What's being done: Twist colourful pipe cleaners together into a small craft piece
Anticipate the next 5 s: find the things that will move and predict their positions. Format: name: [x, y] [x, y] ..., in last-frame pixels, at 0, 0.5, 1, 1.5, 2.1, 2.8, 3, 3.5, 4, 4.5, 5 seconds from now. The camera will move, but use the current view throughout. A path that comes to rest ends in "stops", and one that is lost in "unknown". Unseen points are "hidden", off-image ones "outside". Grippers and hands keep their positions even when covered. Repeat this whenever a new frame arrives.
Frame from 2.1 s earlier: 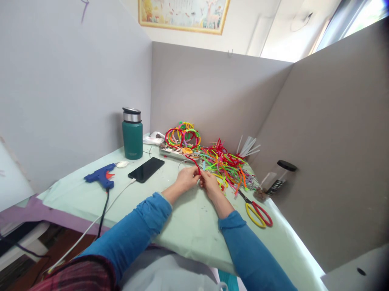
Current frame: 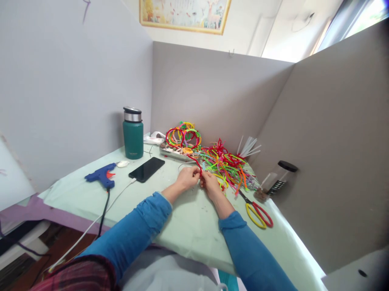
red pipe cleaner piece with thin white wire: [200, 167] [201, 167] [206, 169] [204, 181] [205, 183] stops

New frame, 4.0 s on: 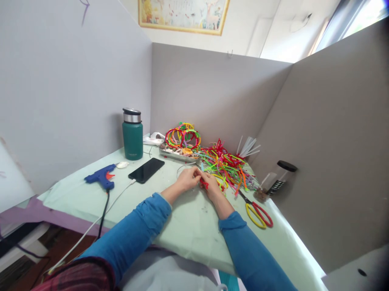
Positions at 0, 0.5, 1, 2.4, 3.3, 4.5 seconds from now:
red pipe cleaner piece with thin white wire: [204, 184] [204, 184] [204, 184] [202, 186] [202, 182] [199, 176]

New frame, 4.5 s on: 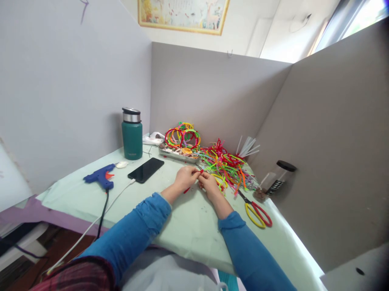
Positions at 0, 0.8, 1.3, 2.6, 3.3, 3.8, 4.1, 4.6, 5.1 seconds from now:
red pipe cleaner piece with thin white wire: [198, 175] [199, 173] [199, 173] [198, 169] stops

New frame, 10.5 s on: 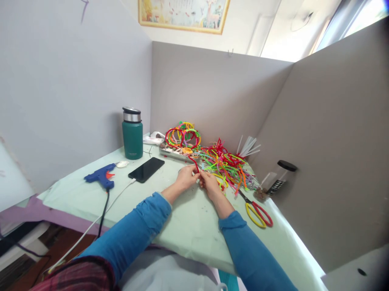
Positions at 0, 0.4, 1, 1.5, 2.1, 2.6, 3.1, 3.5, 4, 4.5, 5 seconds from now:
red pipe cleaner piece with thin white wire: [198, 167] [198, 167] [198, 168] [198, 168] [201, 167] [201, 173] [200, 180] stops

